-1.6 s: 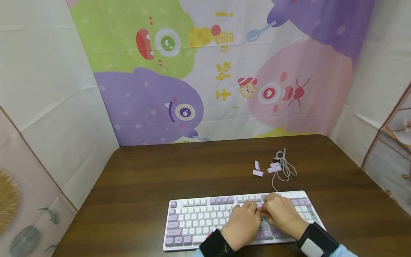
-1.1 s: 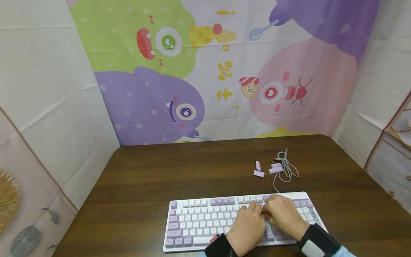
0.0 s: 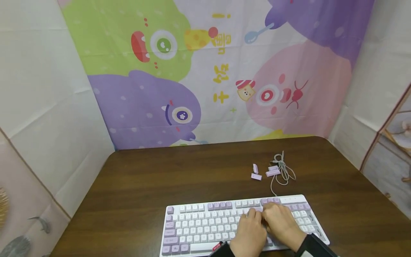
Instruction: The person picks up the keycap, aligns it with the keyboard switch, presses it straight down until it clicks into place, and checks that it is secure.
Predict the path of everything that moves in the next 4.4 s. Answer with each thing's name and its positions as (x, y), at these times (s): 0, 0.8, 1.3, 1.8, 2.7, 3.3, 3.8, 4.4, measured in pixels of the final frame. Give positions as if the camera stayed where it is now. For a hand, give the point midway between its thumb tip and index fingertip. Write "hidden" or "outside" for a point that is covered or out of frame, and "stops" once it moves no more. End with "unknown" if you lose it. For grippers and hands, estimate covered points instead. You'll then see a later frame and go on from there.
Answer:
left hand: (256, 223) (235, 221) (177, 227) (173, 240) (173, 240) (173, 240) (173, 240) (170, 238)
right hand: (262, 215) (260, 215) (261, 215) (261, 215) (258, 199) (265, 183) (270, 170) (252, 169)

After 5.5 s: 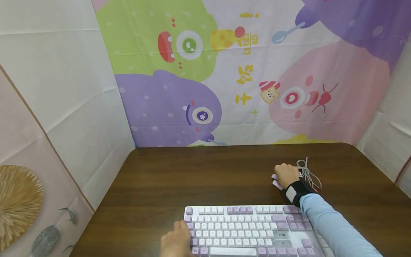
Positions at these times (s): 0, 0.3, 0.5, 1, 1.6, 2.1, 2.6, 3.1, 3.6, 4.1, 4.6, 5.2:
lilac Enter keycap: (274, 176) (275, 177) (277, 177) (279, 193) (282, 230) (280, 232) (283, 231) (283, 231) (283, 231) (284, 232) (283, 231) (281, 232)
left hand: (188, 237) (186, 236) (189, 237) (193, 240) (193, 242) (193, 240) (276, 238) (279, 245) (279, 242) (279, 238) (279, 238) (250, 234)
right hand: (274, 173) (275, 174) (275, 175) (276, 191) (279, 225) (281, 230) (284, 230) (285, 229) (283, 229) (282, 236) stops

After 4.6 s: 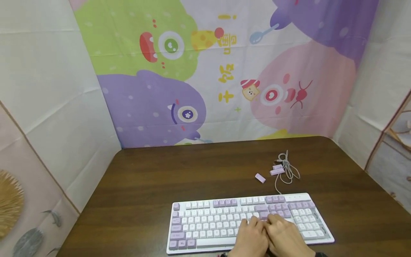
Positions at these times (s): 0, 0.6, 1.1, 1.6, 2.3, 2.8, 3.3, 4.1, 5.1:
long lilac Shift keycap: (277, 171) (277, 171) (277, 171) (277, 171) (274, 171) (274, 172) (272, 173) (263, 203) (262, 229)
left hand: (260, 227) (233, 225) (177, 231) stops
right hand: (261, 225) (262, 225) (262, 222) (266, 188) (271, 173) (271, 170) (271, 170) (259, 200) (264, 224)

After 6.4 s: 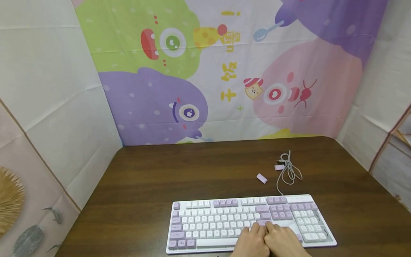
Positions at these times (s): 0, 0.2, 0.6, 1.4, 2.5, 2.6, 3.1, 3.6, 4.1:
left hand: (258, 235) (257, 235) (258, 235) (257, 232) (179, 229) stops
right hand: (264, 231) (264, 231) (263, 233) (265, 232) (274, 227) (273, 222) (268, 185) (253, 176) (258, 177)

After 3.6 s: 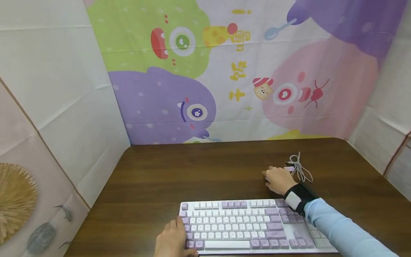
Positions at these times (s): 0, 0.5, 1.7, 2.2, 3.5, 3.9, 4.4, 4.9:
lilac plus keycap: hidden hidden (288, 190) (317, 209) (333, 219) stops
left hand: (187, 231) (187, 231) (188, 231) (188, 230) (322, 237) (327, 236) (326, 232) (326, 236)
right hand: (262, 178) (268, 179) (283, 191) (308, 205) (324, 216) (325, 216) (325, 217) (327, 218)

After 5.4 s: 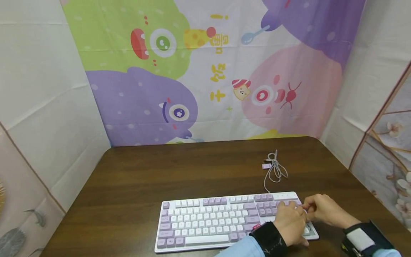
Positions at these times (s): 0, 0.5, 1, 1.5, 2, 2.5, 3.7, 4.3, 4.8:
left hand: (299, 226) (298, 221) (297, 220) (297, 221) (299, 226) (297, 227) (167, 232) (164, 237) (164, 236)
right hand: (298, 212) (295, 209) (297, 211) (298, 210) (299, 212) (299, 213) (269, 181) (258, 167) (256, 166)

